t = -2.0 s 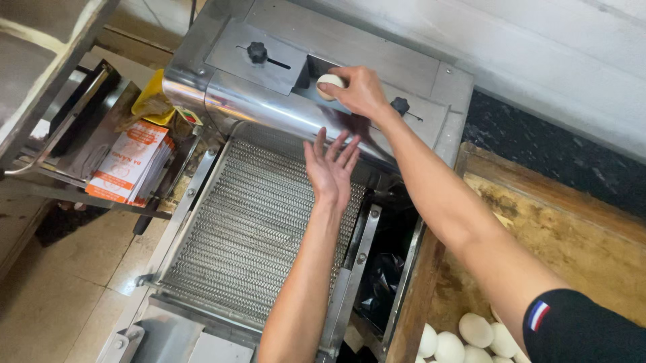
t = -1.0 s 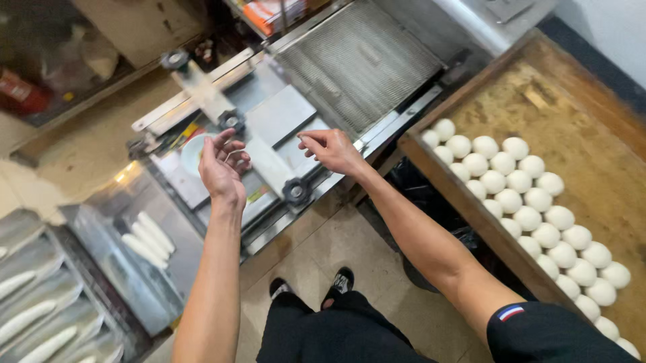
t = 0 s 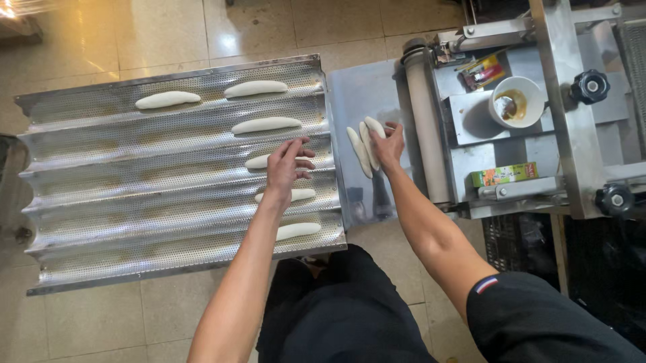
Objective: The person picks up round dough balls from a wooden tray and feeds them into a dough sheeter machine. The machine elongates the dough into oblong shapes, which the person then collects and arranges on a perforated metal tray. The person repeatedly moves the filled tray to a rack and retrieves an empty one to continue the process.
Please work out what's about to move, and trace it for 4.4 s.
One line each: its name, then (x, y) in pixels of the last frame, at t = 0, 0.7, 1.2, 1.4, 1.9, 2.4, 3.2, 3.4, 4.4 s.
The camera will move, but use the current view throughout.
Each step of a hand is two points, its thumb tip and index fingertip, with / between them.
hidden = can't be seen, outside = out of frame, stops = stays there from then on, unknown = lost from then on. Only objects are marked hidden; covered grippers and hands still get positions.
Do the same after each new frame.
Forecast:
oblong dough piece: (376, 128) (138, 126) (68, 115) (62, 114) stops
oblong dough piece: hidden hidden hidden hidden (380, 126) (382, 119) (175, 137) stops
oblong dough piece: hidden hidden hidden hidden hidden hidden (352, 138) (352, 138) (271, 146)
left hand: (298, 141)/(309, 142) (127, 119)/(138, 122) (53, 111)/(49, 114) (40, 96)/(39, 101) (289, 119)/(295, 119) (319, 131)/(324, 131) (158, 132)/(156, 135) (148, 119)/(136, 120) (257, 140)/(264, 135)
right hand: (372, 133)/(387, 126) (145, 131)/(147, 115) (98, 114)/(96, 103) (135, 99)/(137, 90) (384, 130)/(392, 130) (374, 122)/(389, 109) (189, 140)/(188, 127) (273, 110)/(275, 103) (280, 144)/(281, 146)

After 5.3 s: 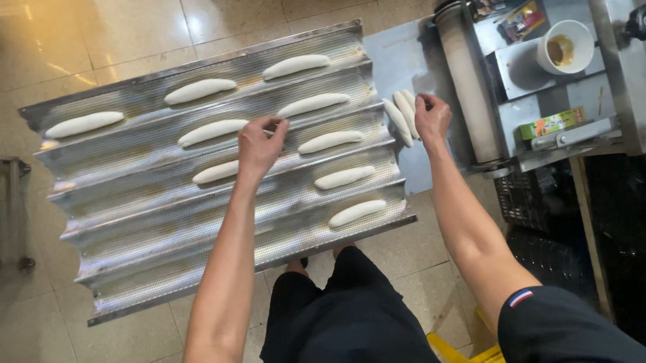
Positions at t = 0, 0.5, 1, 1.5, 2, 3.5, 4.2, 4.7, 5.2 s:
oblong dough piece: (412, 104) (423, 95) (273, 195) (241, 206) stops
oblong dough piece: (406, 114) (406, 114) (406, 114) (406, 114) (402, 106) (252, 245) stops
oblong dough piece: (398, 122) (398, 122) (398, 122) (398, 122) (398, 122) (398, 122) (359, 86) (121, 158) (110, 156)
left hand: (286, 121)/(282, 121) (367, 119)/(365, 119) (264, 185)/(267, 185) (237, 193)/(216, 191) (342, 138)/(338, 134) (290, 172)/(285, 167) (325, 100)/(323, 96) (100, 154)/(108, 157) (84, 136)/(84, 137)
right hand: (417, 97)/(419, 95) (420, 98)/(426, 88) (287, 200)/(282, 182) (332, 149)/(332, 141) (396, 116)/(412, 109) (414, 113)/(418, 107) (365, 102)/(365, 84) (130, 164)/(126, 146) (171, 136)/(161, 118)

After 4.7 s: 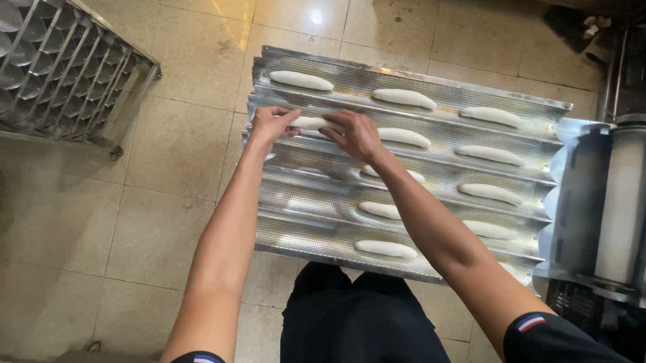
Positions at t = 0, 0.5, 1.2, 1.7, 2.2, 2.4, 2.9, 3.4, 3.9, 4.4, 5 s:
left hand: (298, 112)/(295, 116) (303, 94)/(298, 94) outside outside outside outside outside outside outside outside outside
right hand: (323, 133)/(325, 117) (372, 128)/(372, 110) outside outside outside outside outside outside outside outside outside

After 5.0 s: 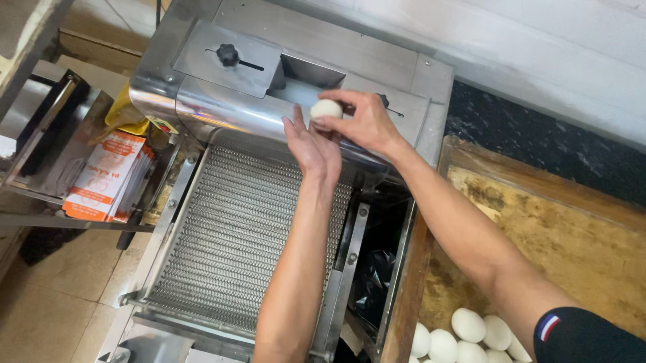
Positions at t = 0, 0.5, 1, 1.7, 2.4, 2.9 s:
round dough ball: outside outside outside outside outside (368, 140)
round dough ball: outside outside outside (613, 353) (617, 347) (363, 219)
round dough ball: outside outside outside outside (639, 359) (365, 185)
left hand: (283, 121)/(300, 104) (377, 162)/(370, 145) (576, 345)/(565, 313) outside/(632, 353) outside/(636, 342) (363, 182)/(363, 170)
right hand: (323, 122)/(323, 97) (408, 106)/(405, 91) (627, 318)/(625, 303) outside/(621, 350) outside (361, 151)/(370, 116)

